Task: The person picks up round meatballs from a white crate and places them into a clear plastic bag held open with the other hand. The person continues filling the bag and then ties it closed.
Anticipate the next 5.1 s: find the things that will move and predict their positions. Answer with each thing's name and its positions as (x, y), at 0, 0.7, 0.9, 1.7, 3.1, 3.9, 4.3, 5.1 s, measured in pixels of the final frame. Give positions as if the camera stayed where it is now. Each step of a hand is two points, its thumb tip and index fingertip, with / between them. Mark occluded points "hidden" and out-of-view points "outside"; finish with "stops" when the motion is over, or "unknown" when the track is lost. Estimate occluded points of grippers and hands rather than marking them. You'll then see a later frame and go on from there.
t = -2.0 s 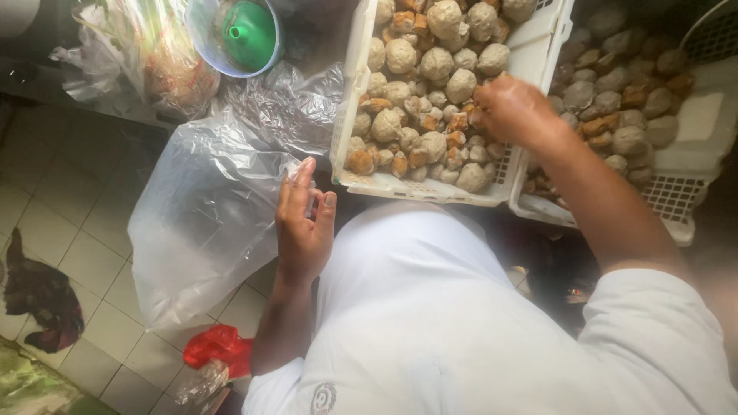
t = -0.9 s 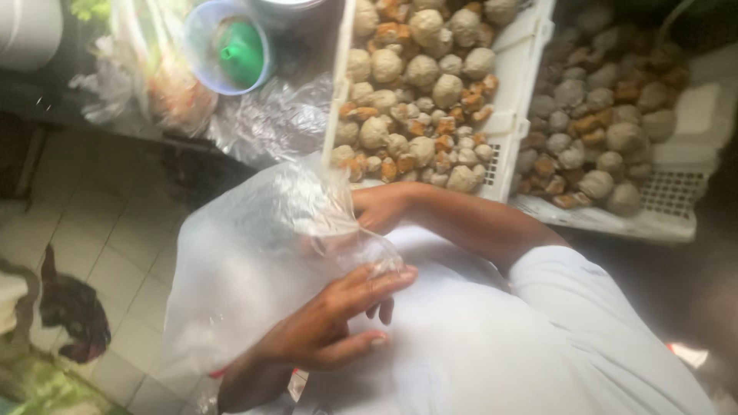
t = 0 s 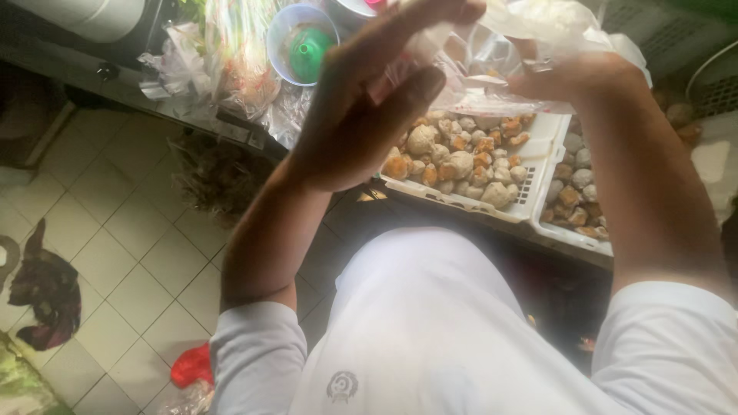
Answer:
clear plastic bag: (507, 52) outside outside outside (425, 13) (448, 3) outside (448, 10)
left hand: (430, 70)/outside (397, 18)/outside (397, 21)/outside (452, 106)/(444, 60) (432, 82)/(406, 37) (439, 58)/(418, 10) (446, 61)/(429, 15) (422, 46)/(419, 3)
right hand: (508, 82)/(504, 16) (409, 43)/outside (397, 30)/outside (524, 177)/(542, 163) (571, 82)/(576, 70) (555, 113)/(551, 110) (464, 71)/(457, 37) (504, 142)/(503, 134)

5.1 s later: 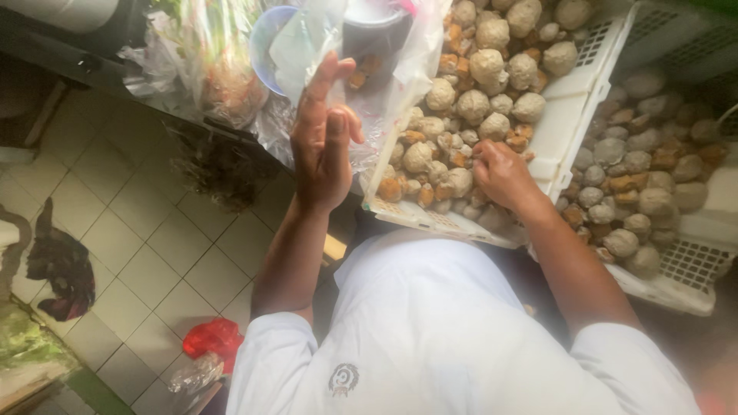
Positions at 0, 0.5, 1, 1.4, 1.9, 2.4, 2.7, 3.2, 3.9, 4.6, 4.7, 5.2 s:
clear plastic bag: (363, 69) (348, 59) (366, 79) (359, 78) (351, 71) (356, 66) (360, 78) (353, 66) (351, 76) (354, 84) (358, 84) (345, 86)
left hand: (335, 111)/(333, 60) (338, 115)/(339, 56) (335, 120)/(338, 70) (327, 119)/(327, 69) (324, 119)/(326, 67) (330, 124)/(333, 70) (329, 128)/(336, 78) (323, 129)/(325, 75) (342, 133)/(346, 86) (323, 141)/(324, 91) (328, 141)/(328, 91) (318, 146)/(319, 95)
right hand: (475, 162)/(476, 152) (400, 106)/(399, 89) (484, 168)/(487, 159) (469, 151)/(465, 143) (426, 116)/(434, 102) (414, 109)/(415, 74) (446, 133)/(450, 115) (448, 139)/(450, 124) (474, 132)/(478, 123) (442, 131)/(448, 112) (424, 124)/(428, 112) (402, 143)/(416, 123)

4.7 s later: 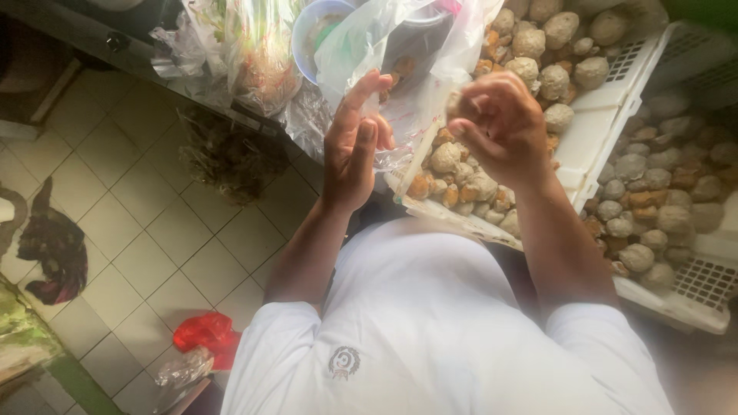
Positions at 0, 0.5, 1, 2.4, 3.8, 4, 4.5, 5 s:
clear plastic bag: (404, 69) (391, 69) (387, 64) (381, 66) (379, 59) (385, 65) (386, 72) (392, 68)
large fried tofu piece: (420, 186) (420, 186) (420, 186) (420, 186) (420, 186) (420, 186) (432, 155) (447, 118)
fried tofu piece: hidden hidden hidden hidden (480, 98) (476, 72) hidden hidden
left hand: (368, 122)/(372, 74) (358, 126)/(362, 78) (348, 125)/(354, 74) (335, 125)/(343, 75) (342, 128)/(349, 74) (347, 130)/(354, 77) stops
right hand: (460, 117)/(466, 105) (428, 140)/(443, 121) (458, 124)/(464, 114) (424, 143)/(419, 121) (469, 103)/(480, 82) (475, 97)/(504, 76) (433, 194)/(411, 185) (435, 142)/(447, 107)

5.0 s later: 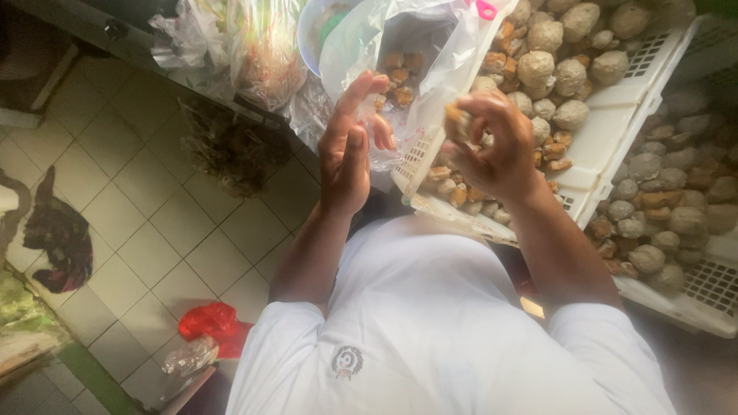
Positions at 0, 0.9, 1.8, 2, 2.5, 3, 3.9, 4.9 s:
left hand: (355, 134)/(366, 80) (365, 128)/(375, 75) (368, 127)/(375, 78) (365, 128)/(373, 76) (359, 134)/(369, 79) (368, 130)/(380, 74) (366, 135)/(376, 81) (360, 134)/(369, 74)
right hand: (444, 145)/(458, 109) (473, 117)/(481, 106) (466, 201)/(454, 191) (474, 169)/(470, 151) (486, 109)/(495, 116) (476, 210)/(464, 208) (498, 215)/(514, 197) (504, 145)/(508, 138)

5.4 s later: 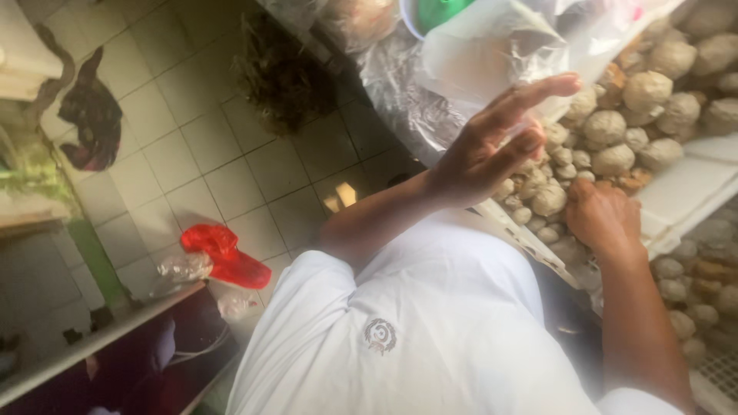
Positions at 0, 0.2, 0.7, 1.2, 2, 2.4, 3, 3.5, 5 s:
clear plastic bag: (525, 58) (523, 52) (522, 60) (521, 54) (529, 68) (552, 69) (556, 62) (557, 55) (540, 66)
fried tofu piece: hidden hidden hidden hidden hidden (645, 200) (621, 159) hidden hidden
left hand: (533, 134)/(557, 91) (525, 134)/(548, 83) (454, 128)/(470, 56) (437, 114)/(460, 45) (445, 136)/(486, 68) (454, 133)/(491, 65) (467, 125)/(483, 55) (468, 122)/(489, 58) (456, 123)/(481, 59)
right hand: (576, 199)/(578, 193) (579, 209)/(591, 183) (592, 79)/(596, 78) (592, 203)/(595, 192) (582, 147)/(591, 143) (651, 202)/(656, 200) (618, 171)/(636, 167) (575, 167)/(564, 144) (557, 182)/(545, 168)

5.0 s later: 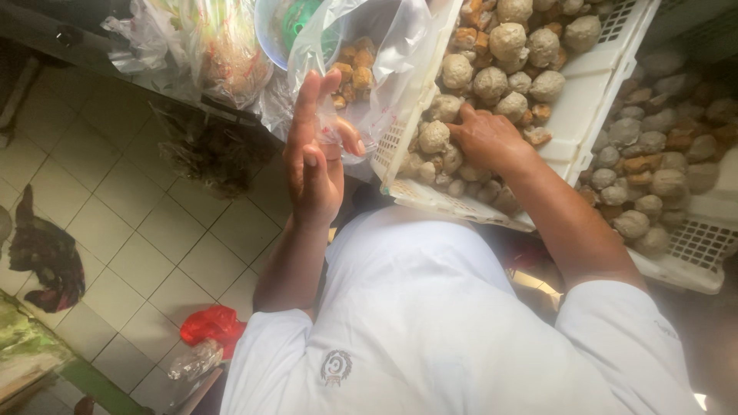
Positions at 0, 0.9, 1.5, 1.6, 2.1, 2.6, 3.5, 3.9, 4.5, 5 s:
clear plastic bag: (360, 71) (360, 63) (359, 70) (361, 73) (378, 61) (380, 61) (381, 58) (372, 62) (374, 61) (381, 60)
left hand: (308, 153)/(311, 83) (312, 158)/(316, 86) (308, 154)/(313, 82) (312, 158)/(316, 86) (312, 161)/(321, 86) (322, 158)/(330, 82) (321, 159)/(329, 83) (319, 163)/(327, 90) (317, 161)/(328, 92) (323, 155)/(336, 88)
right hand: (462, 143)/(448, 135) (422, 97)/(430, 87) (455, 174)/(449, 159) (442, 157)/(446, 149) (566, 63)/(570, 63) (546, 156)/(533, 136) (562, 127)/(555, 122) (546, 111)/(550, 103) (529, 74)/(536, 73) (529, 149)/(523, 134)

